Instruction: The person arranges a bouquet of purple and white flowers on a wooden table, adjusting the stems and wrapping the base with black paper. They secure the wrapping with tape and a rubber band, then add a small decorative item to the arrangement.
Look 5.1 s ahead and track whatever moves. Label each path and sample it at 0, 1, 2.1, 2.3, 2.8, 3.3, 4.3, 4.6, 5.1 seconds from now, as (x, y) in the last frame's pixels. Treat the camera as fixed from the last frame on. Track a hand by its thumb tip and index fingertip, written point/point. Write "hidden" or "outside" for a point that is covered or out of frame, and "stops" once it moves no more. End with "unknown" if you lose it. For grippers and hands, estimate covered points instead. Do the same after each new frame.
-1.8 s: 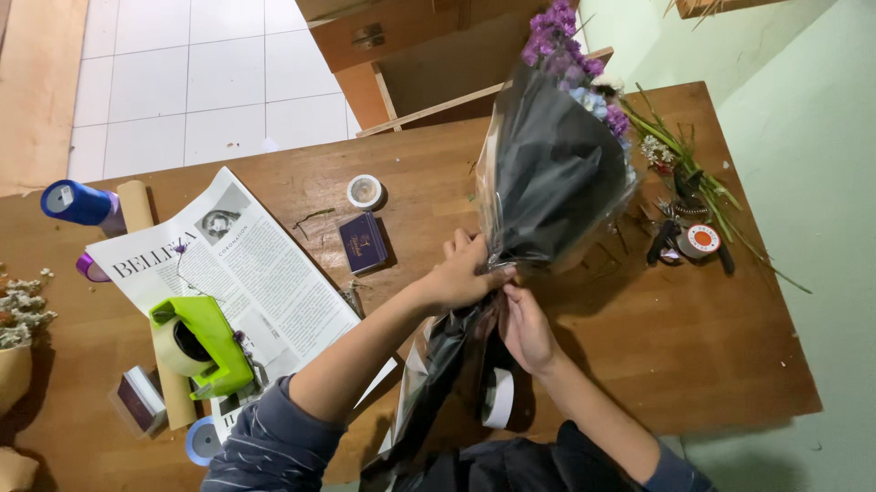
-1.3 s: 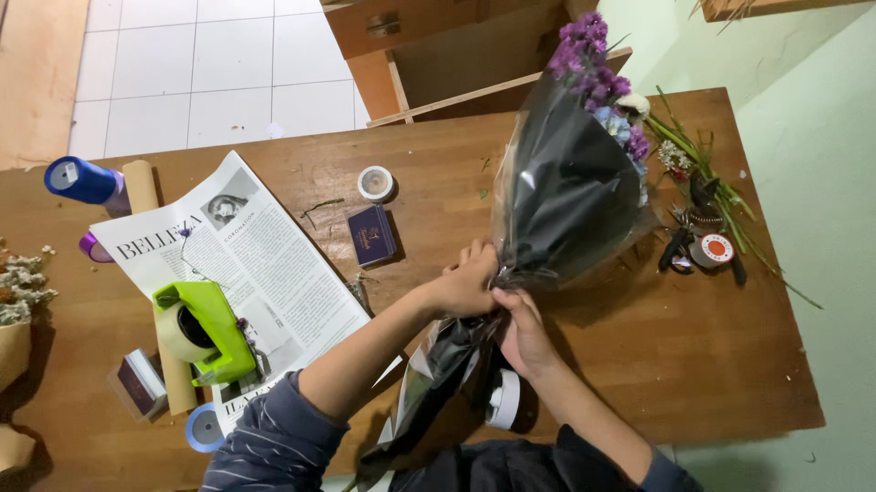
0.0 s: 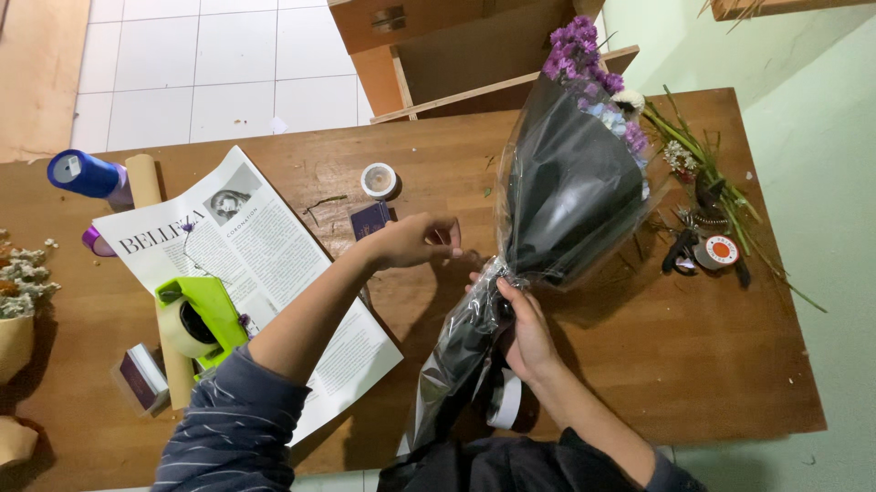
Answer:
bouquet of purple and white flowers wrapped in black paper: (541, 230) (533, 223) (499, 221) (491, 221) (490, 224) stops
black tape dispenser: (506, 391) (506, 391) (506, 391) (506, 391) (508, 379) (528, 351) (528, 362) (518, 369) (497, 382)
left hand: (463, 262)/(460, 258) (479, 283)/(478, 280) (460, 288)/(448, 288) (461, 294)/(439, 286) (452, 291)/(453, 297) (523, 388)/(517, 338) (581, 325)/(573, 319) (571, 327)/(565, 321) (464, 314)/(457, 307)
right hand: (500, 287)/(483, 279) (489, 278)/(483, 274) (468, 284)/(462, 283) (450, 328)/(464, 289) (541, 372)/(510, 342) (581, 350)/(586, 350) (666, 295)/(674, 286) (661, 298)/(670, 292) (596, 319)/(597, 315)

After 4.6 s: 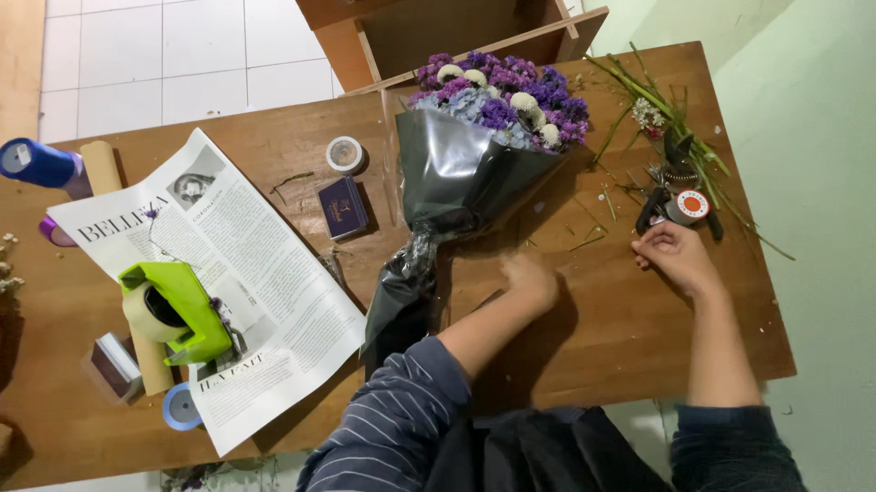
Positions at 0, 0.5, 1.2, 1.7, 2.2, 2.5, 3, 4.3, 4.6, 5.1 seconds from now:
black tape dispenser: (495, 335) (471, 348) stops
small dark purple box: (344, 209) (344, 209) (344, 209) (344, 209) (344, 209) (344, 209) (317, 192) stops
left hand: (548, 291)/(542, 286) (433, 277)/(426, 271) (370, 245)/(360, 250) (380, 252)/(362, 258) (397, 247)/(380, 249) (401, 246)/(380, 247) (393, 240)/(381, 243) (431, 242)/(426, 239) (445, 245)/(441, 249) (441, 229)/(438, 237)
right hand: (635, 256)/(643, 249) (569, 278)/(570, 275) (493, 271)/(497, 273) (474, 262)/(489, 267) (470, 263)/(489, 266) (470, 265)/(488, 269) (475, 267)/(493, 269) (436, 268)/(439, 275) (451, 266)/(456, 268) (418, 244)/(412, 248)

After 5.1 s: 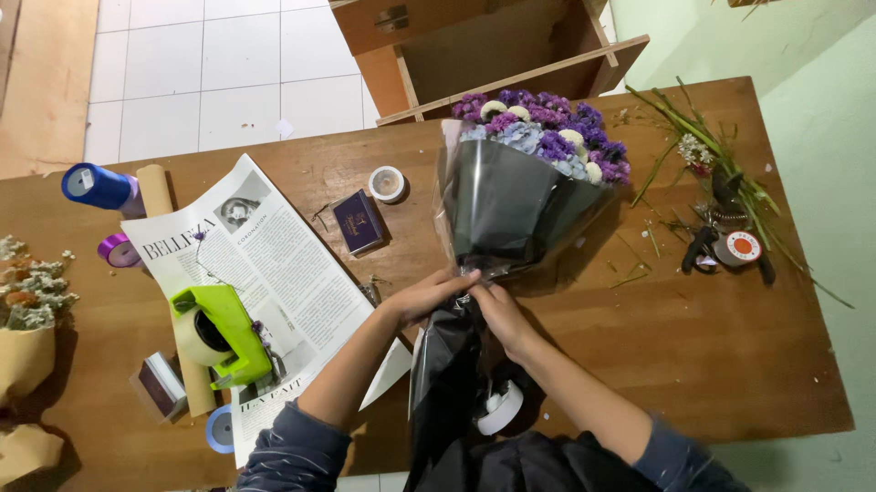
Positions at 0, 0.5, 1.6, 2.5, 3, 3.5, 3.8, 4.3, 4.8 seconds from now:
bouquet of purple and white flowers wrapped in black paper: (498, 230) (504, 232) (501, 232) (502, 234) (490, 234) (491, 236) (498, 228) (547, 205) (548, 276)
black tape dispenser: (506, 394) (506, 394) (506, 394) (506, 394) (520, 391) (659, 265) (662, 257) stops
left hand: (492, 276)/(483, 278) (452, 286)/(455, 291) (452, 289)/(439, 295) (469, 317)/(460, 299) (474, 299)/(461, 280) (489, 308)/(474, 281) (516, 301)/(500, 275) (596, 244)/(576, 238) (628, 382)/(609, 368)
right hand: (465, 287)/(457, 287) (461, 300)/(460, 298) (452, 292)/(456, 294) (452, 309)/(452, 303) (557, 405)/(537, 360) (671, 317)/(700, 280) (569, 322)/(582, 301) (564, 313)/(568, 267) (611, 400)/(610, 365)

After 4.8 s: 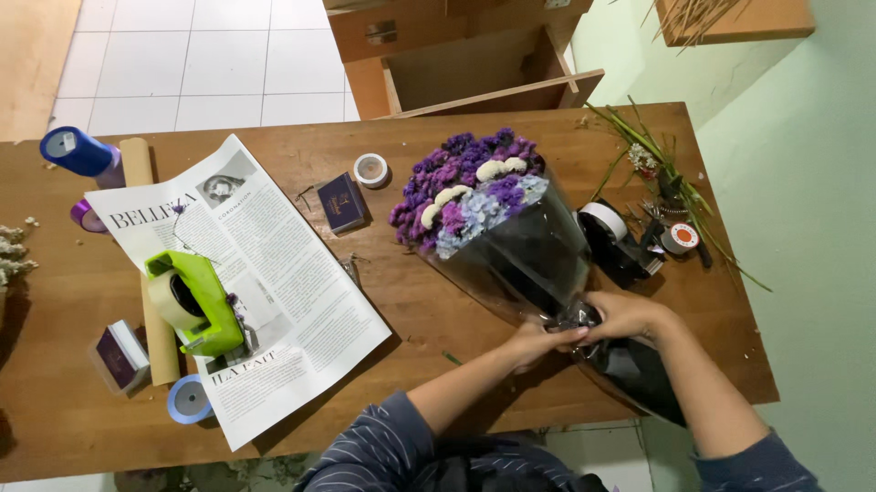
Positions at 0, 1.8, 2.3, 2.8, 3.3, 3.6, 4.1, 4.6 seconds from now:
bouquet of purple and white flowers wrapped in black paper: (517, 257) (528, 271) (519, 268) (503, 247) (500, 241) (498, 240) (493, 236) (491, 237)
left hand: (588, 338)/(571, 335) (420, 190)/(422, 189) (411, 184)/(406, 191) (404, 183)/(396, 180) (413, 287)/(389, 284) (429, 277)/(414, 274) (430, 279)/(411, 269) (425, 270)/(407, 264)
right hand: (573, 357)/(572, 331) (682, 384)/(702, 385) (625, 364)/(633, 341) (603, 349)/(591, 308) (509, 176)/(520, 175) (476, 189)/(494, 175) (505, 172)/(518, 168) (469, 192)/(478, 167)

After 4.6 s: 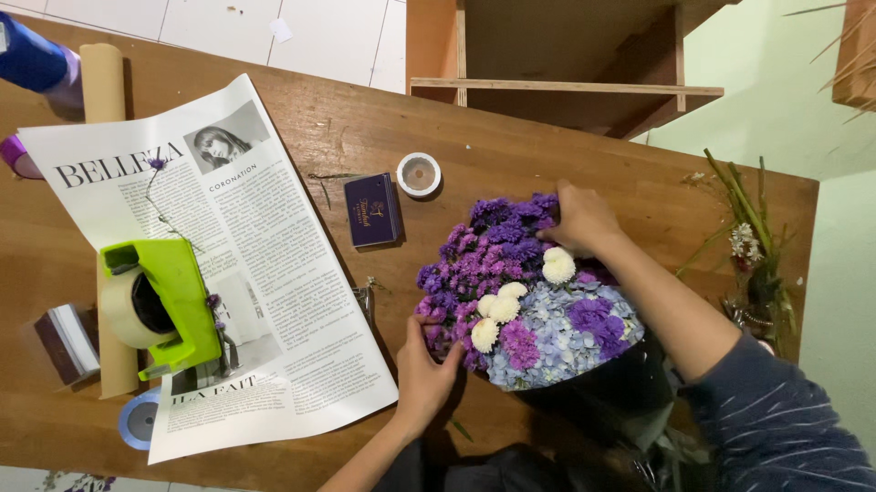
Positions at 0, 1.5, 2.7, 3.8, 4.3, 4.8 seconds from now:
left hand: (462, 349)/(441, 332) (555, 224)/(558, 225) (499, 217)/(500, 193) (491, 194)/(483, 185) (516, 225)/(508, 222) (531, 220)/(517, 212)
right hand: (538, 245)/(559, 215) (588, 285)/(570, 248) (593, 216)/(586, 224) (597, 216)/(603, 214) (564, 225)/(559, 205) (555, 228)/(555, 210)

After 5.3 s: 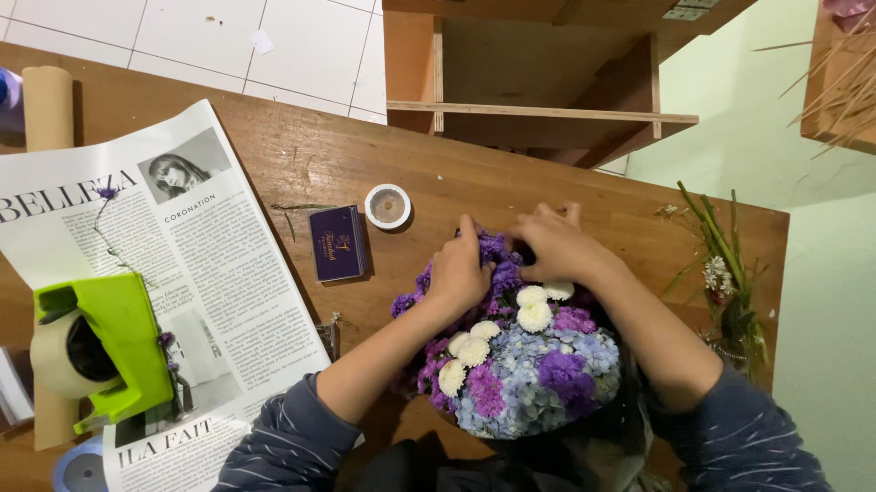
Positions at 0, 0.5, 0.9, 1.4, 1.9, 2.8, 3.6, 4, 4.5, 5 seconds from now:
purple flower sprig: hidden hidden hidden (582, 262) (626, 293) (632, 168) (557, 252) (551, 281) (574, 308) hidden
left hand: (491, 274)/(477, 243) (493, 269)/(469, 223) (501, 229)/(503, 214) (555, 283)/(564, 269) (550, 297)/(548, 291) (597, 420)/(585, 384) (592, 409)/(599, 373) (592, 407)/(590, 371) (578, 406)/(589, 370) (586, 360)/(579, 326)
right hand: (525, 286)/(519, 260) (540, 264)/(523, 229) (558, 257)/(557, 236) (585, 300)/(608, 294) (620, 321)/(659, 316) (635, 197)/(620, 166) (574, 276)/(583, 282) (569, 323)/(575, 327) (597, 343)/(613, 338) (607, 311)/(614, 305)

